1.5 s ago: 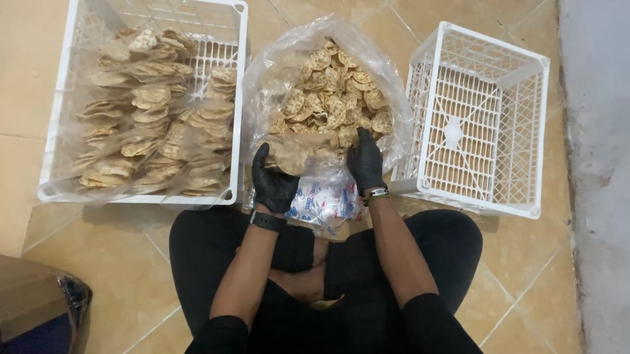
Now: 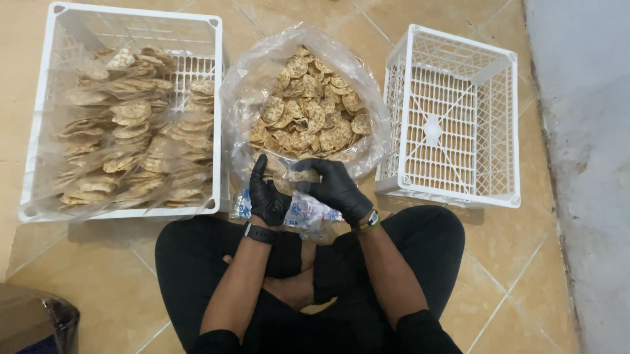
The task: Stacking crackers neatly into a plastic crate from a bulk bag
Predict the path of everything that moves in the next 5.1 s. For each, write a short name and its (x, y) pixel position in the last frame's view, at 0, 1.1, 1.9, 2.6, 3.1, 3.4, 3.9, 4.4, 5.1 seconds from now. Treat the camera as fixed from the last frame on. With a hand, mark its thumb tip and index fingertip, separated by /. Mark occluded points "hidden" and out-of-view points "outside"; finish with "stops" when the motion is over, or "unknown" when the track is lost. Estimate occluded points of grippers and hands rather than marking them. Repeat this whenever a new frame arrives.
small clear bag of crackers: (283, 174) (264, 177) (268, 178) (255, 175) (255, 175) (264, 175) (273, 177) stops
round cracker: hidden hidden hidden hidden (323, 135) (315, 159) (275, 167) hidden hidden
left hand: (270, 155)/(281, 151) (259, 162)/(269, 157) (252, 162)/(264, 156) (234, 161)/(251, 153) (241, 159)/(254, 152) (249, 163)/(258, 157) (259, 167)/(269, 164) (260, 163)/(270, 161) (263, 158)/(272, 158)
right hand: (290, 188)/(293, 167) (267, 209)/(272, 198) (360, 129)/(363, 131) (328, 143)/(330, 123) (330, 131)/(337, 126) (318, 160)/(324, 150) (286, 172)/(282, 165) (294, 133)/(292, 125) (287, 123)/(300, 111)

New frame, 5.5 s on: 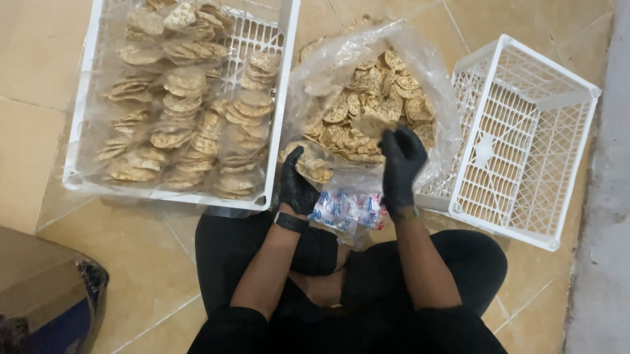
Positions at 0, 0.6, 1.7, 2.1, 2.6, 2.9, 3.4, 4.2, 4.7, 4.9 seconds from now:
small clear bag of crackers: (312, 164) (329, 181) (354, 211) (356, 227) (368, 227) (348, 228) (342, 226) (322, 223) (325, 202) (327, 179)
round cracker: (372, 125) (362, 195) hidden hidden hidden hidden hidden hidden hidden hidden
left hand: (303, 146)/(313, 143) (320, 168)/(329, 162) (326, 184)/(340, 179) (328, 198)/(339, 193) (339, 204)/(353, 198) (322, 197)/(335, 199) (319, 201)/(337, 197) (302, 195)/(325, 189) (285, 179)/(322, 196) (270, 174)/(288, 180)
right hand: (383, 129)/(393, 128) (376, 205)/(378, 206) (372, 263)/(390, 242) (388, 275)/(394, 272) (371, 270)/(398, 223) (362, 280)/(382, 256) (351, 257)/(352, 244) (344, 301)/(360, 206) (308, 210)/(320, 174) (324, 194)/(318, 166)

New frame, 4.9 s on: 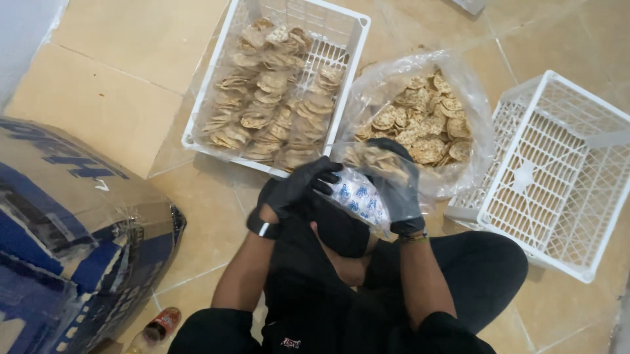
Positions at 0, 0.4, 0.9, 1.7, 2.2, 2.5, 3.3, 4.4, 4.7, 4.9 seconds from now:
small clear bag of crackers: (374, 162) (393, 173) (397, 183) (390, 181) (357, 115) (325, 75) (346, 117) (391, 160) (384, 161) (386, 159)
clear packet of stacked crackers: (330, 78) (330, 78) (319, 77) (309, 80) (290, 90) (282, 94) (327, 78) stops
left hand: (328, 156)/(339, 166) (306, 100)/(319, 84) (302, 66)/(310, 60) (304, 61)/(305, 60) (264, 69)/(270, 62) (255, 76)/(261, 69) (311, 71)/(319, 68) (398, 182)/(386, 145) (390, 175)/(379, 145) (392, 176)/(378, 142)
right hand: (369, 173)/(368, 151) (396, 172)/(391, 157) (418, 190)/(406, 178) (414, 182)/(399, 166) (342, 114)/(356, 101) (312, 77)/(331, 54) (358, 118)/(368, 96) (433, 178)/(444, 154) (442, 171)/(454, 163) (459, 174)/(471, 166)

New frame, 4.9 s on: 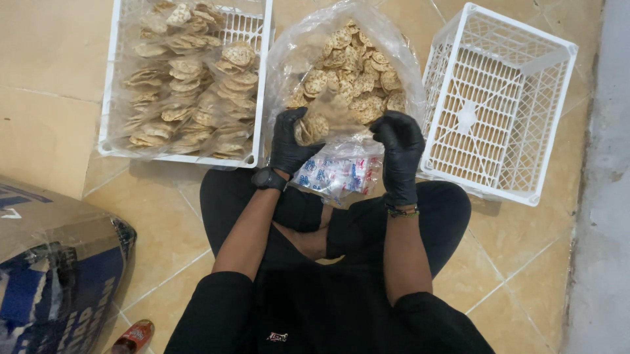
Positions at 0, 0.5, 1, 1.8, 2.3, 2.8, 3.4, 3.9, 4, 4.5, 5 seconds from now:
small clear bag of crackers: (315, 126) (317, 127) (314, 126) (306, 130) (301, 125) (307, 125) (311, 130) (303, 122) (304, 123) (306, 122) (313, 120)
round cracker: hidden hidden hidden hidden (340, 128) (368, 111) (319, 119) hidden hidden hidden hidden
left hand: (326, 141)/(302, 110) (330, 146)/(305, 110) (331, 145)/(301, 112) (321, 145)/(294, 115) (313, 138)/(283, 110) (320, 141)/(294, 111) (324, 144)/(298, 118) (316, 134)/(285, 112) (316, 133)/(286, 112) (317, 134)/(291, 113) (317, 131)/(295, 113)
right hand: (378, 125)/(389, 114) (350, 143)/(355, 134) (391, 141)/(392, 134) (383, 108)/(390, 104) (342, 133)/(344, 120) (375, 122)/(390, 115) (327, 128)/(326, 116) (370, 103)/(374, 97) (359, 99)/(366, 92) (354, 101)/(362, 93) (348, 107)/(359, 98)

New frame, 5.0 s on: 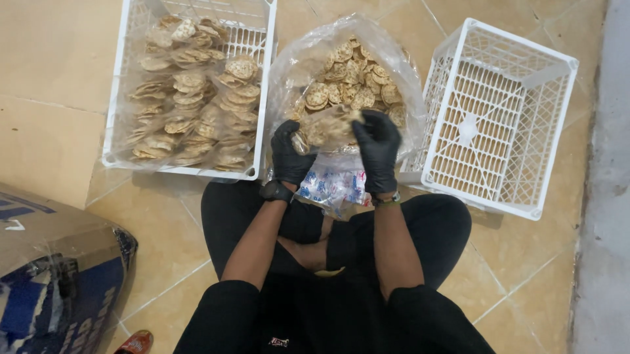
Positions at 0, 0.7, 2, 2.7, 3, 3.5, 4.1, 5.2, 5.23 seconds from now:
small clear bag of crackers: (315, 133) (300, 129) (307, 126) (245, 54) (231, 48) (234, 69) (235, 72) (241, 62) (241, 62)
left hand: (318, 143)/(296, 125) (309, 138)/(278, 124) (320, 144)/(285, 121) (232, 87)/(220, 100) (223, 91)/(223, 97) (232, 93)/(234, 102) (232, 94)/(230, 101) (320, 154)/(325, 152) (320, 156)/(324, 154)
right hand: (350, 121)/(361, 112) (339, 138)/(344, 119) (297, 154)/(326, 114) (241, 50)/(255, 34) (227, 52)/(231, 34) (238, 76)/(242, 53) (229, 80)/(237, 67) (354, 145)/(358, 140) (353, 146)/(357, 142)

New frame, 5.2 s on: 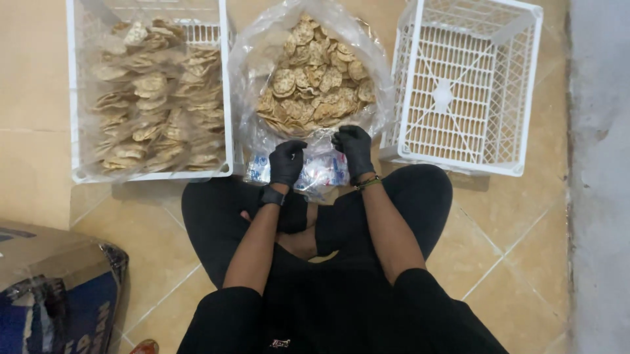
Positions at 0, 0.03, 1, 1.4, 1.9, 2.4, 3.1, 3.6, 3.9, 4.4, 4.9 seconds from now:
empty clear plastic bag: hidden hidden hidden hidden hidden (318, 166) (330, 110) (322, 82) (297, 91) (288, 101) (293, 112)
left hand: (301, 144)/(305, 142) (302, 147)/(305, 144) (304, 178)/(302, 158) (304, 177)/(302, 156) (304, 176)/(303, 158) (303, 175)/(302, 156) (313, 169)/(301, 156) (326, 127)/(319, 98) (328, 115)/(324, 106) (307, 111)/(313, 122) (330, 125)/(328, 122)
right hand: (334, 131)/(338, 126) (333, 132)/(337, 127) (313, 178)/(313, 162) (317, 172)/(316, 171) (310, 161)/(315, 162) (326, 145)/(330, 153) (386, 102)/(369, 111) (348, 113)/(336, 127) (348, 112)/(339, 128) (331, 130)/(333, 126) (341, 121)/(344, 128)

